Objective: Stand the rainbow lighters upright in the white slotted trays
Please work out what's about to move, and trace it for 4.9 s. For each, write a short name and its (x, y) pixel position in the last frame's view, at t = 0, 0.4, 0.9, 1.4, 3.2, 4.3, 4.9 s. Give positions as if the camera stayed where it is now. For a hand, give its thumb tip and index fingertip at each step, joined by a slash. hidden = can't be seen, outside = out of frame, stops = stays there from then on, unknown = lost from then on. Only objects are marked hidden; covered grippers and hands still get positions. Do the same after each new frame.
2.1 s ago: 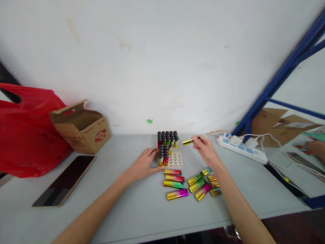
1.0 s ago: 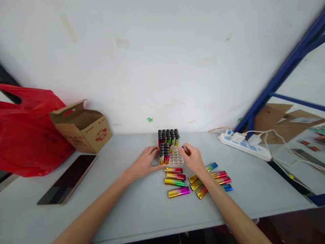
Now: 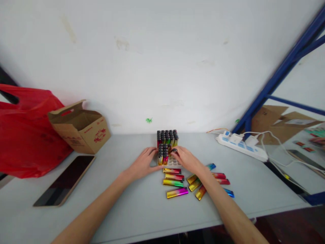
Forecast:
gold-blue rainbow lighter: (209, 168) (209, 168) (209, 168) (209, 167) (184, 150) (175, 152) (171, 152)
right hand: (172, 153)/(171, 153) (169, 154)/(171, 155) (175, 151)/(178, 155) (215, 181)/(208, 169) (182, 141)/(184, 155) (172, 152)/(173, 154) (180, 151)/(179, 154)

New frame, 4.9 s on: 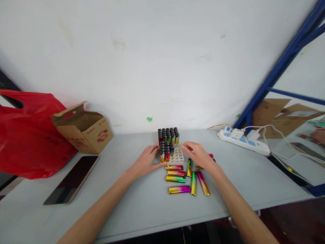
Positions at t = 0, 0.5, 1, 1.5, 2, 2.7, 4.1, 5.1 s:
gold-red rainbow lighter: (210, 156) (204, 155) (201, 134) (187, 143) (189, 145) (178, 149) (172, 150) (172, 150)
gold-red rainbow lighter: (209, 162) (209, 162) (209, 162) (209, 162) (209, 162) (209, 162) (208, 161) (190, 142)
right hand: (181, 148)/(180, 151) (203, 157)/(199, 155) (200, 134)/(198, 134) (184, 138)/(180, 143) (182, 142)/(189, 152) (174, 150)/(177, 156) (201, 159)/(200, 159) (188, 138)/(185, 145)

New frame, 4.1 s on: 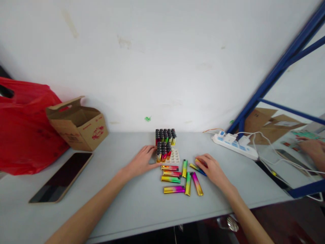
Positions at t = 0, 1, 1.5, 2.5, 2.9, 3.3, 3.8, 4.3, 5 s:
gold-red rainbow lighter: (203, 163) (187, 144) (186, 149) (172, 154) (169, 155) stops
gold-red rainbow lighter: (170, 167) (170, 167) (170, 167) (170, 167) (170, 167) (171, 168) (182, 140) (183, 147) (175, 146)
right hand: (197, 161)/(195, 161) (185, 140)/(182, 146) (185, 141)/(186, 154) (168, 157)/(170, 159) (170, 160)/(172, 163) (175, 169)/(174, 167) (179, 138)/(178, 138) (181, 139)/(183, 151) (173, 146)/(172, 143)

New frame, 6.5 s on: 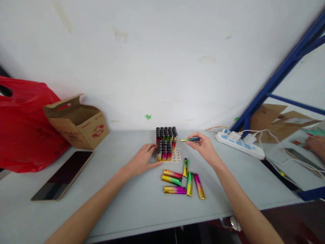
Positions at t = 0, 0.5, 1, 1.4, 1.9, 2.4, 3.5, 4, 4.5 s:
gold-blue rainbow lighter: (191, 140) (186, 144) (187, 149) (186, 147) (185, 145) (180, 146) (174, 147) stops
gold-green rainbow lighter: (186, 167) (186, 167) (186, 167) (186, 167) (186, 167) (186, 167) (187, 142) (187, 148) (181, 150)
right hand: (186, 142)/(188, 139) (183, 141)/(185, 140) (183, 140)/(182, 145) (178, 143)/(181, 151) (178, 144)/(182, 151) (177, 146)/(177, 151) (184, 143)/(183, 144) (181, 145)/(187, 154) (175, 149)/(179, 156)

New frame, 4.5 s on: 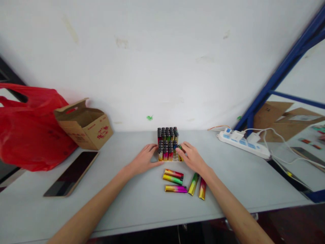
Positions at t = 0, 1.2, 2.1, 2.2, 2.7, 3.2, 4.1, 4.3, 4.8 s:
gold-magenta rainbow lighter: (203, 188) (203, 188) (192, 139) (190, 141) (191, 149) (183, 150) (176, 151) stops
gold-green rainbow lighter: (173, 180) (173, 180) (173, 180) (173, 180) (173, 180) (173, 180) (173, 180) (172, 178) (192, 154)
right hand: (176, 148)/(180, 155) (208, 187)/(206, 177) (188, 141)/(188, 141) (186, 140)/(186, 141) (184, 145)/(190, 154) (181, 147)/(185, 154) (179, 181)/(180, 181) (178, 182)/(178, 180) (191, 144)/(191, 146)

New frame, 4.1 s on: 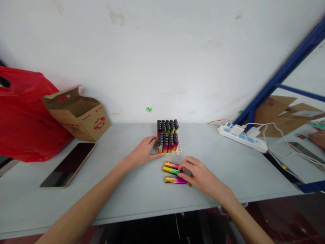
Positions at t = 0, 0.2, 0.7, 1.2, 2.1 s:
gold-green rainbow lighter: (172, 171) (171, 170) (193, 147) (196, 138) (179, 147)
right hand: (179, 173)/(179, 173) (178, 174)/(177, 172) (193, 137)/(191, 139) (189, 135)/(194, 145) (176, 149)/(180, 152)

